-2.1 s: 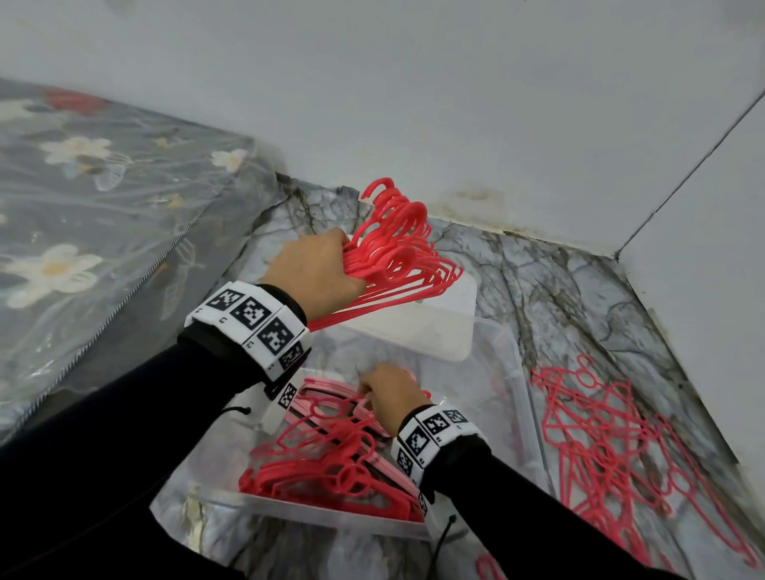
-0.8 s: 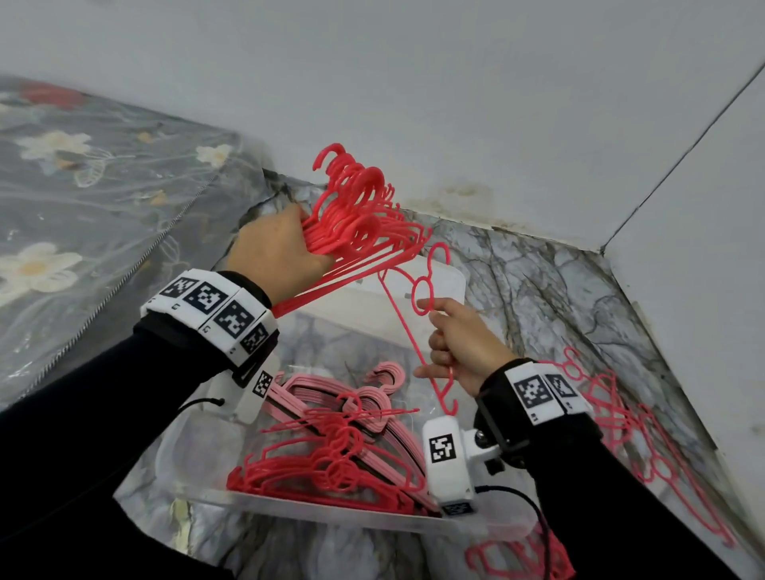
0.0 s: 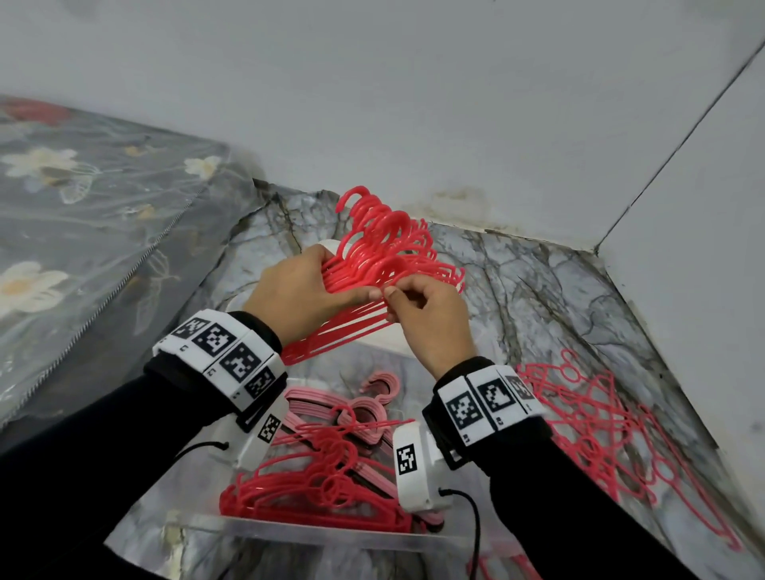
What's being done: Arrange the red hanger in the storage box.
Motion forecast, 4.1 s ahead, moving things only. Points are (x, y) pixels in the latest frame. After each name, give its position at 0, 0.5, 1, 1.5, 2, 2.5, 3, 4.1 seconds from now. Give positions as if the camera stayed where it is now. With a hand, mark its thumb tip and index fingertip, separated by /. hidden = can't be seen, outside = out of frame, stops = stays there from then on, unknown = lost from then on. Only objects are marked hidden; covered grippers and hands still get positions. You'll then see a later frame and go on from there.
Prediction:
stack of red hangers: (377, 269) (366, 260) (365, 260) (367, 261) (356, 253) (357, 249) (366, 259) (389, 325)
single red hanger: hidden (346, 426) (330, 429) (335, 426) (336, 365) (368, 365) (382, 337) hidden
left hand: (384, 293)/(339, 274) (339, 279)/(323, 260) (334, 281)/(320, 260) (336, 283)/(323, 262) (330, 274)/(312, 254) (366, 279)/(316, 249) (375, 289)/(324, 262) (360, 338)/(354, 307)
right hand: (386, 286)/(382, 293) (388, 355)/(385, 356) (356, 400)/(354, 397) (363, 412)/(361, 410) (386, 367)/(379, 362) (365, 388)/(373, 350) (394, 293)/(389, 299) (419, 335)/(419, 270)

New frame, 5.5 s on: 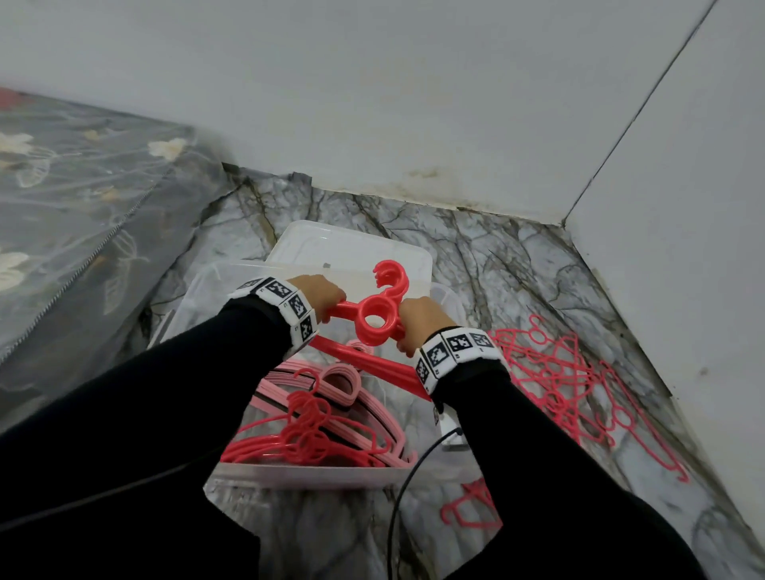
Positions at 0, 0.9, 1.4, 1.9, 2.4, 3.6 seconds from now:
stack of red hangers: (377, 325) hidden hidden (384, 348) (387, 360) (362, 352)

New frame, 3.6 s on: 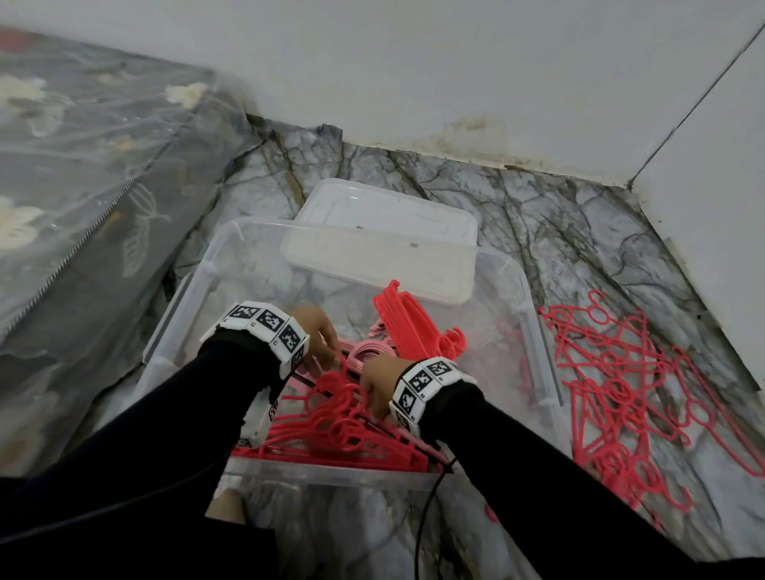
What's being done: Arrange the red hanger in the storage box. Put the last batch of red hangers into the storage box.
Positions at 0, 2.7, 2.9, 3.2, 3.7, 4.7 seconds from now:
stack of red hangers: (416, 335) (416, 335) (416, 335) (416, 340) (421, 340) (458, 382)
bundle of small red hangers: (335, 431) hidden (359, 447) stops
right hand: (368, 398)/(367, 390) (376, 379)/(363, 380) (402, 310)/(414, 313) (419, 371)/(440, 354) (423, 379)/(442, 362) (481, 301)/(498, 274)

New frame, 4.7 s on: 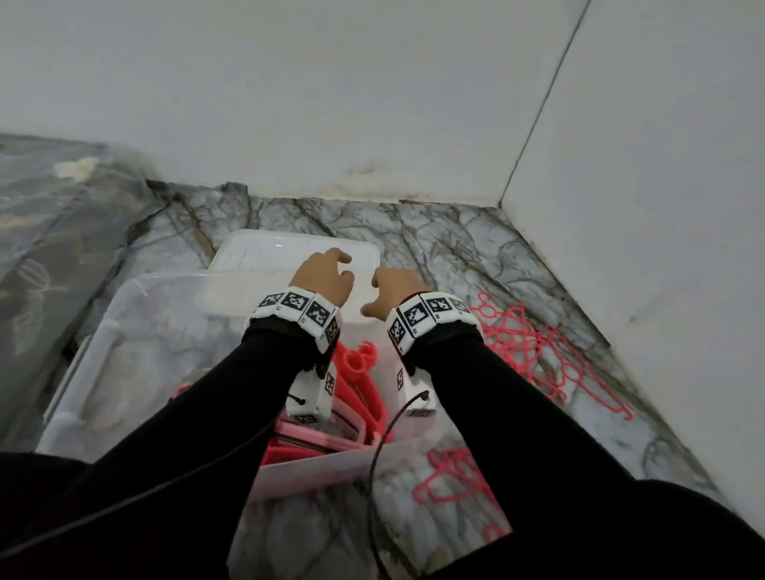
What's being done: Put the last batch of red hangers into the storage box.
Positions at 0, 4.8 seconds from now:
tangled pile of red hangers: (532, 353) (515, 444)
right hand: (367, 309)/(380, 286) (545, 465)/(583, 477)

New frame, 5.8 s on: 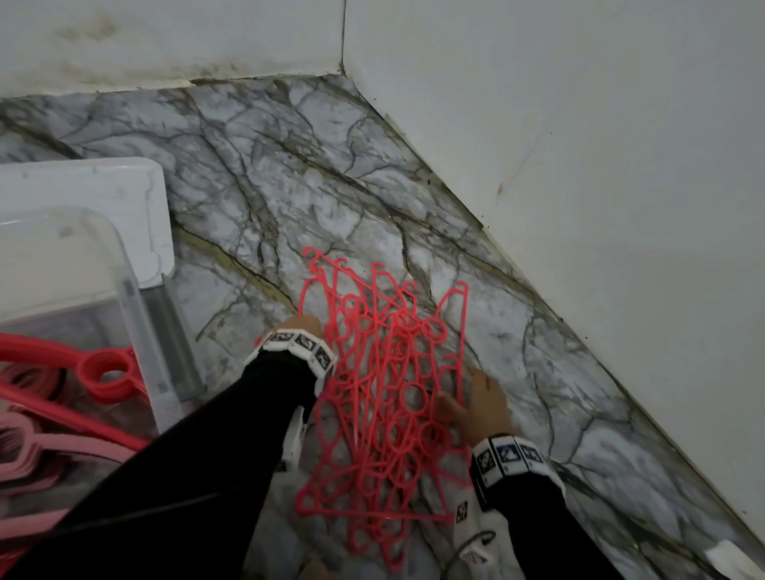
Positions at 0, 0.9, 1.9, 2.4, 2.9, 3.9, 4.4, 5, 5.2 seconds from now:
tangled pile of red hangers: (385, 395) (388, 394) (388, 395) (385, 397) (379, 385) (388, 369) (389, 370) (384, 369) (380, 379)
left hand: (318, 342)/(309, 338) (339, 370)/(314, 351) (344, 386)/(318, 356) unknown
right hand: (438, 391)/(466, 369) (419, 477)/(464, 433) (491, 389)/(486, 396) (429, 435)/(439, 442) (397, 434)/(452, 414) (408, 426)/(431, 413) (391, 436)/(405, 407) (386, 429)/(403, 392) (434, 365)/(450, 385)

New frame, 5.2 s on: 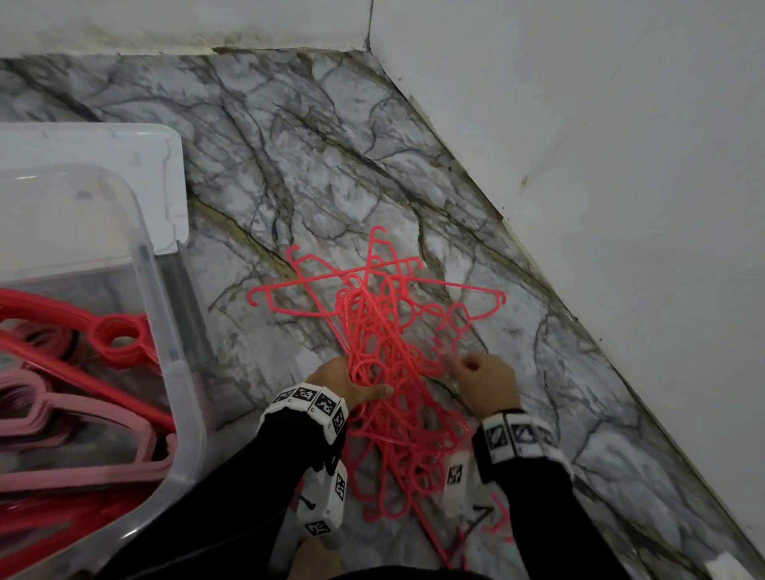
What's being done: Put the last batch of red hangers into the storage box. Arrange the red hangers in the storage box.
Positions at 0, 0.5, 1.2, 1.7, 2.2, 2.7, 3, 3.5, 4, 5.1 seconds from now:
tangled pile of red hangers: (388, 365) (388, 368) (425, 280) outside hidden outside outside outside outside outside
left hand: (393, 388)/(373, 373) (392, 394)/(375, 374) (432, 314)/(417, 300) outside/(243, 41) unknown
right hand: (444, 355)/(459, 377) (451, 330)/(455, 317) (448, 318)/(470, 285) (358, 35)/outside outside outside outside outside outside outside

